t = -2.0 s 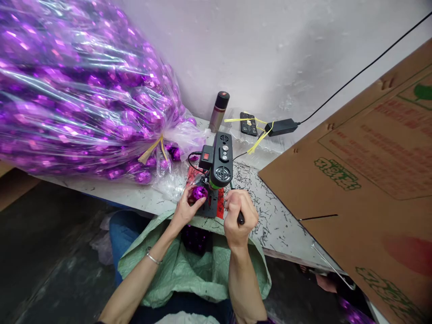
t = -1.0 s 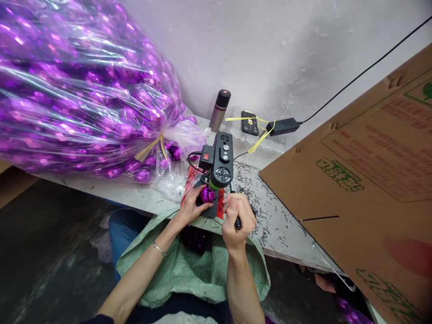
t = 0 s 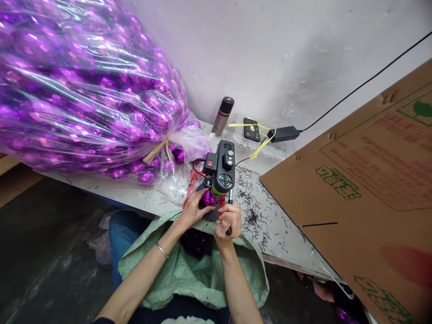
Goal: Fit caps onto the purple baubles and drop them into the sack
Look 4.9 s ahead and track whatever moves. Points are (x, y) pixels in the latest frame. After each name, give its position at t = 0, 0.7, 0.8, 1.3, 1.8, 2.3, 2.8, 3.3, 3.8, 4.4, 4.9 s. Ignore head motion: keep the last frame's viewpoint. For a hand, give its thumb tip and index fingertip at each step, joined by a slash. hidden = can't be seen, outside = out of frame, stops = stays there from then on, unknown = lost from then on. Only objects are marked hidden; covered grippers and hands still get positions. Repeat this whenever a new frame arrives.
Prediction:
shiny purple bauble: (179, 156) (179, 156) (179, 156) (175, 151) (183, 177) (206, 197) (211, 199) (210, 198) (211, 198) (209, 201) (213, 225)
black press lever handle: (229, 222) (242, 220) (244, 215) (234, 223) (239, 221) (245, 217) (243, 219) (231, 223) (229, 223) (231, 223) (236, 222)
left hand: (213, 206)/(209, 189) (212, 207)/(209, 190) (211, 215)/(209, 197) (184, 160)/(186, 152) (187, 176)/(183, 171) (209, 202)/(203, 188) (211, 207)/(209, 191) (213, 206)/(208, 190) (213, 205)/(208, 189) (213, 205)/(208, 188) (195, 172)/(196, 167)
right hand: (227, 216)/(218, 220) (236, 206)/(227, 217) (238, 202)/(229, 215) (232, 210)/(222, 221) (235, 205)/(226, 218) (241, 199)/(230, 215) (238, 202)/(228, 214) (229, 215)/(219, 219) (227, 217)/(218, 220) (231, 211)/(221, 219) (232, 209)/(223, 220)

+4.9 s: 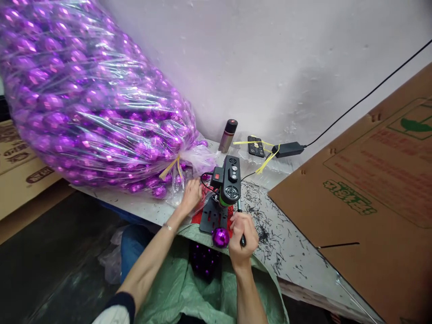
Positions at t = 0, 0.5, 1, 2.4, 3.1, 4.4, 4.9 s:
shiny purple bauble: (206, 178) (204, 182) (182, 214) (218, 211) (217, 212) (216, 214) (199, 271)
left hand: (203, 187)/(204, 182) (209, 185)/(204, 178) (188, 218)/(184, 202) (222, 221)/(217, 203) (221, 221)/(216, 204) (220, 223)/(217, 205) (192, 185)/(196, 175)
right hand: (239, 221)/(230, 233) (238, 222)/(229, 232) (243, 214)/(235, 227) (242, 217)/(233, 228) (234, 230)/(226, 234) (244, 217)/(233, 227) (239, 221)/(231, 234)

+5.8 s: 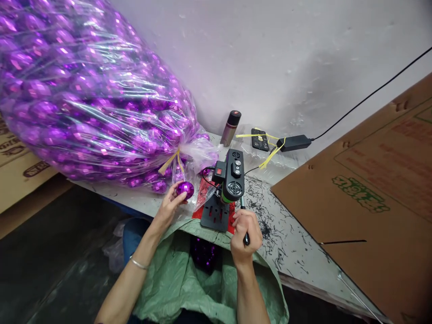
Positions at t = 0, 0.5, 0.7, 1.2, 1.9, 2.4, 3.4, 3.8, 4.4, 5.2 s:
shiny purple bauble: (185, 190) (208, 204) (215, 206) (218, 209) (220, 206) (220, 206) (217, 217) (210, 261) hidden hidden
shiny purple bauble: (207, 170) (207, 170) (207, 170) (207, 170) (207, 170) (207, 170) (207, 170) (207, 170) (201, 172) (213, 209)
black press lever handle: (245, 233) (254, 226) (253, 227) (251, 230) (240, 233) (239, 233) (253, 225) (245, 232) (246, 232) (254, 227)
left hand: (187, 192)/(184, 181) (209, 205)/(204, 196) (217, 212)/(210, 198) (222, 218)/(217, 201) (222, 215)/(218, 200) (223, 216)/(218, 199) (219, 223)/(216, 206) (199, 183)/(201, 173) (205, 175)/(201, 168) (218, 213)/(208, 202)
right hand: (242, 218)/(233, 230) (247, 209)/(238, 224) (246, 210)/(238, 224) (246, 213)/(236, 225) (237, 224)/(228, 229) (236, 226)/(227, 230) (247, 210)/(238, 223) (242, 217)/(233, 230) (243, 216)/(233, 230) (249, 209)/(239, 225)

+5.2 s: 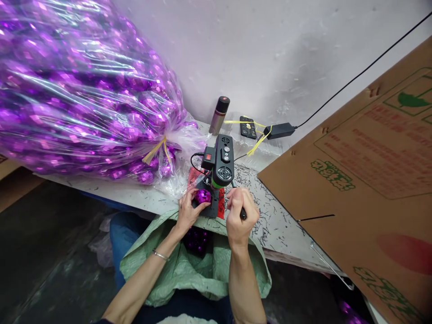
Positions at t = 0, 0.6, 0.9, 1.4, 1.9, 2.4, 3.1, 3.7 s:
black press lever handle: (242, 210) (241, 212) (239, 214) (229, 216) (228, 218) (228, 217) (241, 212) (233, 217)
left hand: (208, 201)/(198, 191) (210, 203)/(204, 191) (213, 201)/(206, 187) (213, 201)/(207, 188) (213, 201)/(207, 188) (213, 201)/(207, 188) (211, 205)/(205, 191) (175, 157)/(176, 151)
right hand: (237, 194)/(228, 210) (236, 197)/(226, 211) (234, 198)/(226, 211) (226, 209)/(217, 215) (226, 212)/(218, 216) (226, 213)/(216, 217) (236, 196)/(226, 208) (230, 202)/(221, 214)

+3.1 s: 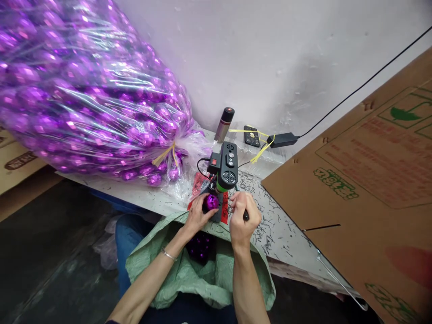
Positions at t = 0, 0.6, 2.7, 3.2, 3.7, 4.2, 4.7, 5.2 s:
shiny purple bauble: hidden hidden hidden (172, 174) (180, 180) (206, 225) (210, 224) (205, 196)
black press lever handle: (244, 212) (237, 218) (243, 205) stops
left hand: (215, 210)/(209, 195) (182, 162)/(183, 156) (182, 174)/(181, 176) (174, 182)/(171, 169) (183, 181)/(181, 174) (209, 235)/(204, 219) (211, 232)/(209, 214) (209, 200)/(203, 189)
right hand: (240, 198)/(230, 209) (234, 205)/(225, 215) unknown

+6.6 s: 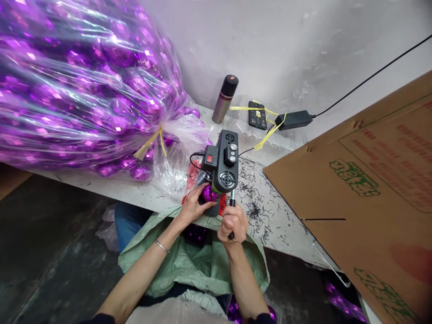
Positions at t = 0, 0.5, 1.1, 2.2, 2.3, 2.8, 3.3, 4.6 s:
shiny purple bauble: hidden hidden hidden (178, 169) (185, 181) (206, 193) (209, 195) (210, 195)
black press lever handle: (232, 225) (231, 225) (242, 227) (238, 228) (242, 227) (242, 227) (242, 227) (232, 226)
left hand: (216, 201)/(210, 184) (215, 201)/(210, 184) (213, 205)/(209, 188) (181, 169)/(179, 158) (184, 180)/(184, 167) (212, 201)/(206, 183) stops
right hand: (227, 222)/(219, 224) (228, 222)/(220, 225) (237, 213)/(227, 224) (234, 214)/(224, 225) (237, 212)/(227, 224) (236, 212)/(227, 222) (236, 213)/(225, 222) (230, 222)/(219, 224)

